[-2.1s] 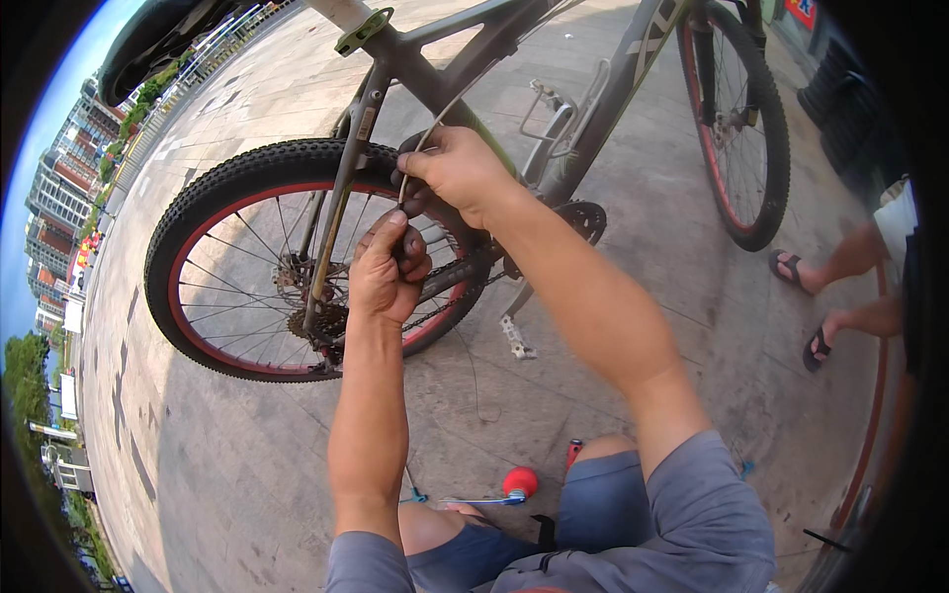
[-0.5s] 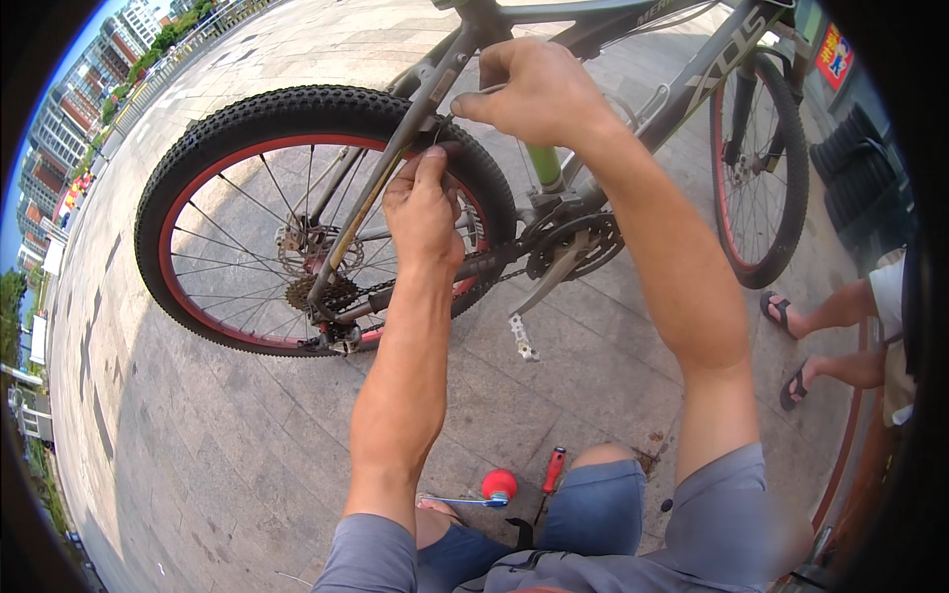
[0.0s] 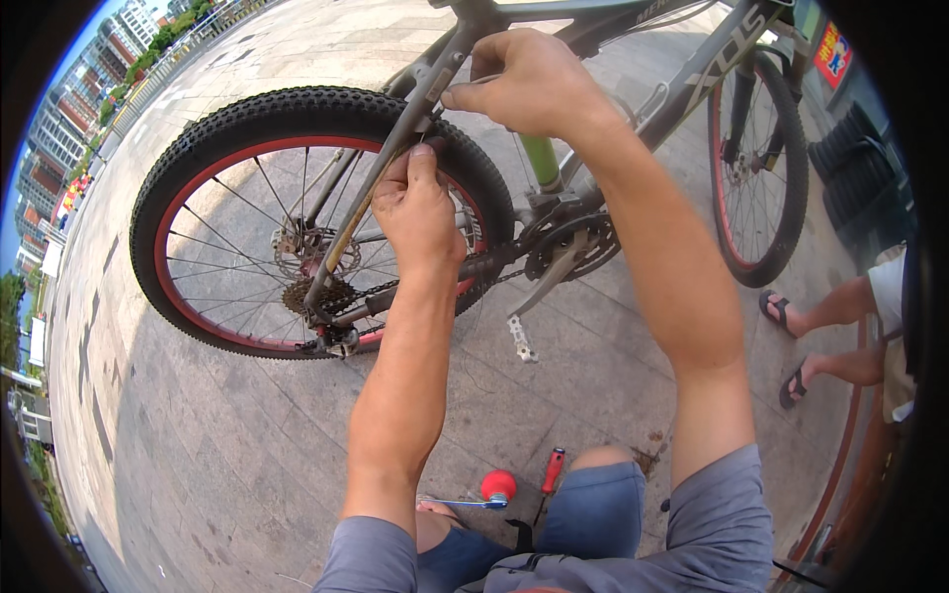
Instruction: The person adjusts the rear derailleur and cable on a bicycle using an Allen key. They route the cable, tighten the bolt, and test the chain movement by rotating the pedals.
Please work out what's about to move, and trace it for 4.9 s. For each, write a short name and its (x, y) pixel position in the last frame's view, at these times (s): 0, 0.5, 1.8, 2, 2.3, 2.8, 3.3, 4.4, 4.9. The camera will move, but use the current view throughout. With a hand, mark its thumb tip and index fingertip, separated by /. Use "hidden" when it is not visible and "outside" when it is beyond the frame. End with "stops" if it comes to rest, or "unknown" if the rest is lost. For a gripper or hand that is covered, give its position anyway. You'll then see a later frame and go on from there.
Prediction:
long gray cable housing: (463, 86) (464, 92) (493, 43) (504, 40) (523, 46) (519, 47) (494, 43) (494, 43) (509, 39)
thin steel shift cable: (423, 139) (418, 145) (405, 158) (402, 154) (404, 155) (393, 171) (368, 210) (367, 210) (365, 235)
left hand: (421, 145)/(432, 138) (414, 152)/(428, 150) (401, 169)/(412, 168) (396, 166)/(407, 168) (399, 168)/(413, 170) (388, 194)/(396, 188) (355, 235)/(356, 240) (349, 231)/(350, 243) (348, 265)/(353, 272)
right hand: (453, 99)/(478, 79) (479, 87)/(489, 67) (516, 73)/(507, 46) (515, 92)/(511, 54) (529, 91)/(541, 47) (483, 135)/(489, 113) (497, 32)/(487, 50) (485, 36)/(481, 56) (375, 205)/(363, 213)

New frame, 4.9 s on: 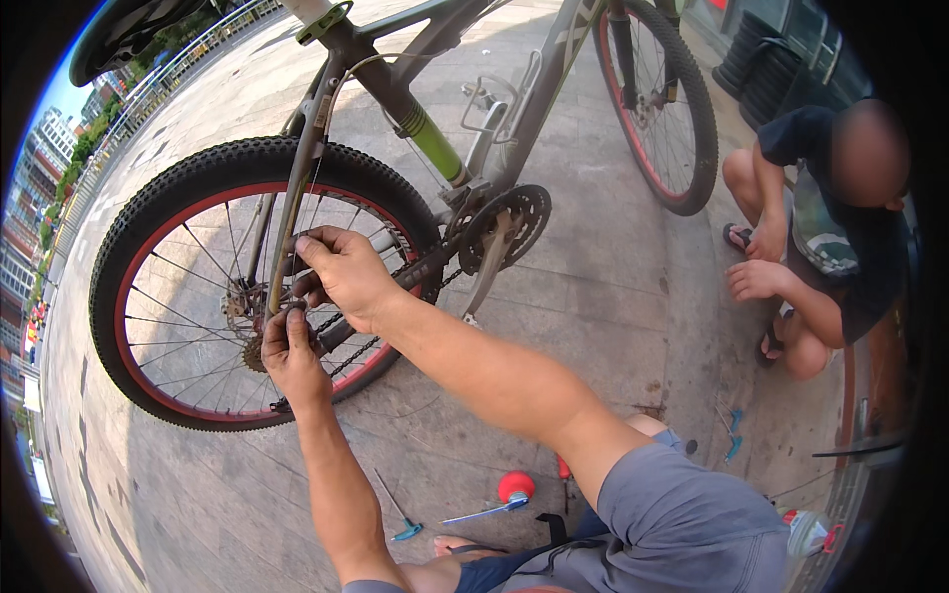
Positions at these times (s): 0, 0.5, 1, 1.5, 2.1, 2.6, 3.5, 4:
short white cable housing: hidden hidden hidden outside outside outside (263, 550) (284, 513)
thin steel shift cable: (300, 274) (298, 282) (305, 295) (299, 363) (431, 394) (397, 431) (341, 490) (360, 468)
left hand: (293, 309)/(299, 314) (292, 315)/(296, 324) (302, 354)/(298, 343) (303, 405)/(300, 394) (399, 514)/(394, 511) outside (302, 540)/(300, 533) (306, 503)/(307, 498)
right hand: (299, 242)/(291, 253) (295, 247)/(295, 255) (314, 244)/(309, 246) (301, 296)/(296, 298) (437, 406)/(448, 389) (414, 474)/(400, 468) (356, 486)/(343, 484) (378, 467)/(367, 464)

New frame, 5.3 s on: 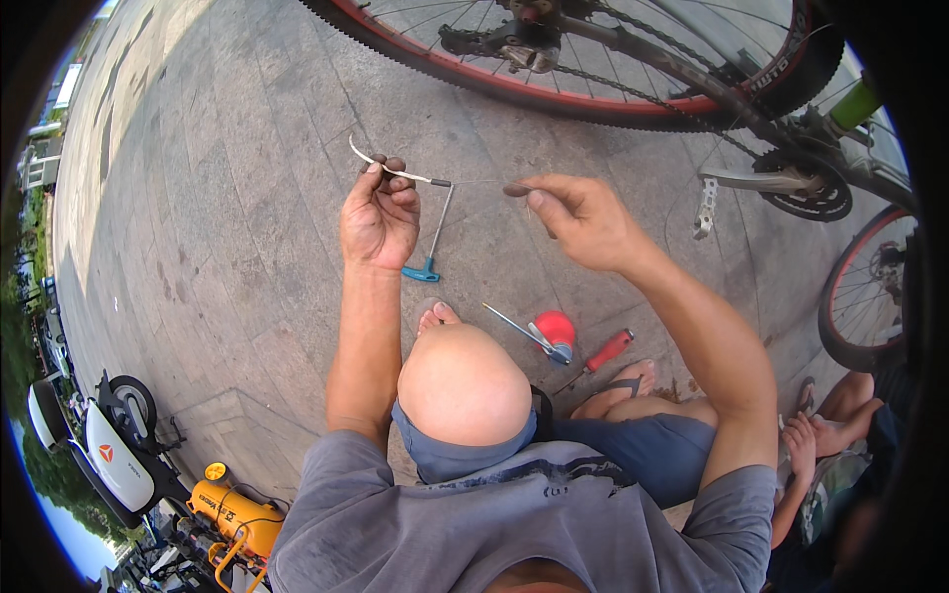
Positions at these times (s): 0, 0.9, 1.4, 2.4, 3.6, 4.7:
short white cable housing: (383, 168) (529, 136) (494, 180) (457, 188) (409, 213) (694, 156)
thin steel shift cable: (497, 184) (546, 118) (536, 156) (562, 146) (535, 189) (503, 201)
left hand: (374, 168)/(381, 161) (452, 272)/(460, 269) (496, 167)/(497, 132) (480, 184)/(492, 159) (478, 197)/(497, 178) (474, 209)/(479, 199)
right hand: (532, 200)/(518, 193) (534, 142)/(516, 143) (532, 145)/(521, 134) (600, 154)/(582, 136) (566, 187)/(552, 175) (519, 210)/(517, 193)

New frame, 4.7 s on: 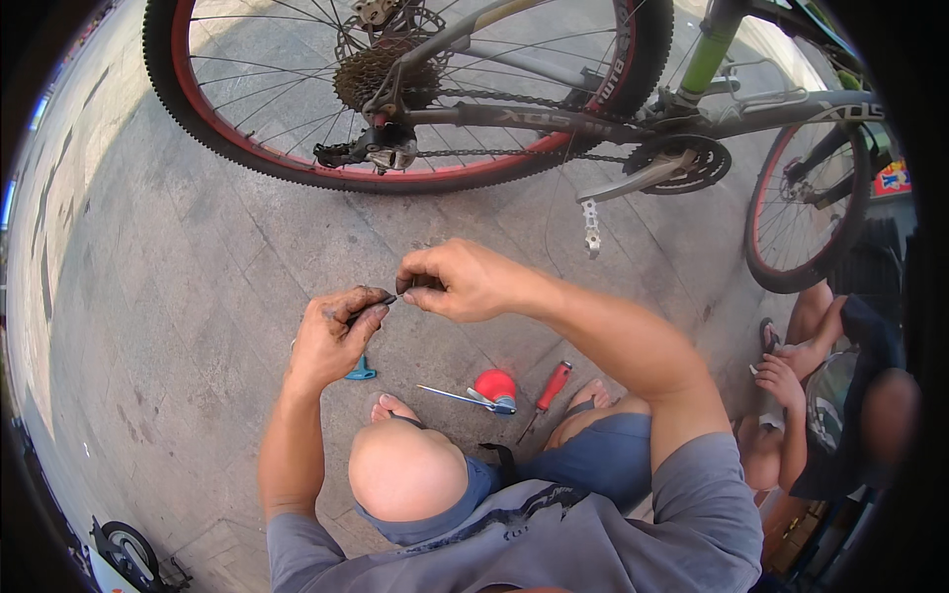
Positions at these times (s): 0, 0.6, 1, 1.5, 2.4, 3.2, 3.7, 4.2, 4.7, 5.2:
short white cable housing: (348, 319) (331, 321) (337, 323) (303, 348) (337, 330) (323, 336) (320, 333) (289, 338) (330, 320) (286, 335)
thin steel shift cable: (400, 294) (406, 297) (405, 303) (386, 296) (387, 296) (583, 267) (553, 253) (503, 203) (385, 287) (409, 246)
left hand: (379, 307)/(381, 297) (358, 316)/(361, 309) (361, 318)/(362, 310) (348, 327)/(350, 320) (365, 315)/(368, 308) (357, 313)/(356, 307) (347, 322)/(349, 318) (324, 309)/(328, 302) (371, 301)/(375, 291) (377, 273)/(380, 261)
right hand: (415, 298)/(411, 283) (405, 304)/(404, 288) (397, 307)/(394, 296) (401, 299)/(394, 287) (392, 297)/(388, 284) (398, 289)/(392, 283) (399, 310)/(397, 305) (418, 285)/(416, 273) (404, 286)/(399, 278) (417, 247)/(415, 235)

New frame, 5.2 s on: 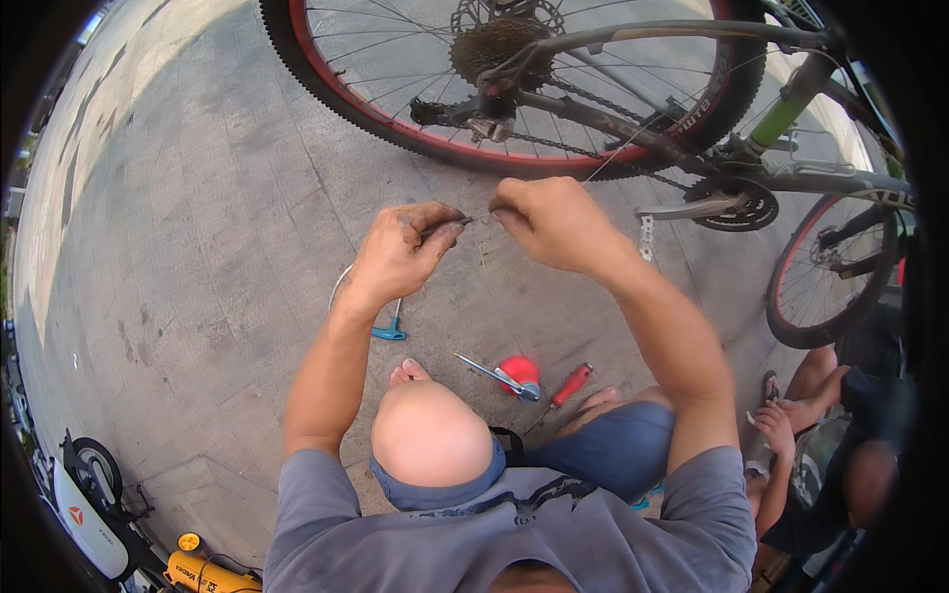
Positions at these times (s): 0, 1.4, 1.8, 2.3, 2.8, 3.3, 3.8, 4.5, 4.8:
short white cable housing: (346, 273) (364, 258) (450, 230) (414, 190) (399, 231) (498, 107) (556, 83) (473, 77) (523, 82)
thin steel shift cable: (488, 215) (508, 205) (509, 205) (654, 153) (289, 295) (323, 222) (695, 71) (689, 39) (701, 62)
left hand: (455, 232)/(458, 222) (478, 217)/(478, 205) (487, 205)/(481, 160) (343, 282)/(349, 281) (296, 305)/(296, 310) (277, 266)/(277, 270) (414, 158)/(411, 129) (382, 153)/(387, 150) (399, 167)/(405, 164)
right hand: (502, 216)/(502, 205) (516, 206)/(520, 198) (510, 210)/(502, 189) (526, 165)/(522, 148) (498, 199)/(495, 190) (626, 89)/(619, 76) (599, 89)/(611, 74) (556, 61)/(561, 58) (609, 69)/(609, 65)

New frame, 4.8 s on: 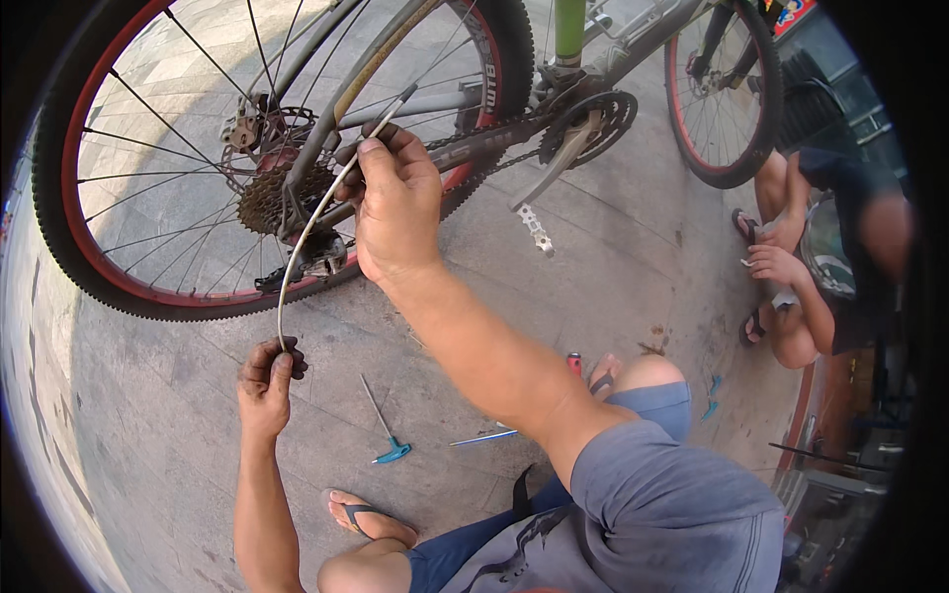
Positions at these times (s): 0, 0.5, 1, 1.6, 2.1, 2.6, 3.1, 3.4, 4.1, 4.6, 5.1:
short white cable housing: (316, 213) (344, 261) (318, 227) (320, 246) (322, 242) (326, 242) (331, 246) (326, 243) (320, 235) (309, 242) (306, 225)
thin steel shift cable: (437, 62) (432, 91) (414, 83) (389, 103) (390, 99) (392, 102) (392, 102) (390, 101) (388, 105) (262, 360) (251, 360)
right hand: (369, 143)/(367, 137) (395, 167)/(394, 162) (365, 151)/(370, 146) (327, 200)/(328, 201) (326, 197)/(327, 194) (330, 199)/(330, 196) (333, 204)/(334, 198) (327, 203)/(330, 198) (331, 186)/(331, 181) (342, 176)/(346, 170) (270, 344)/(274, 326)

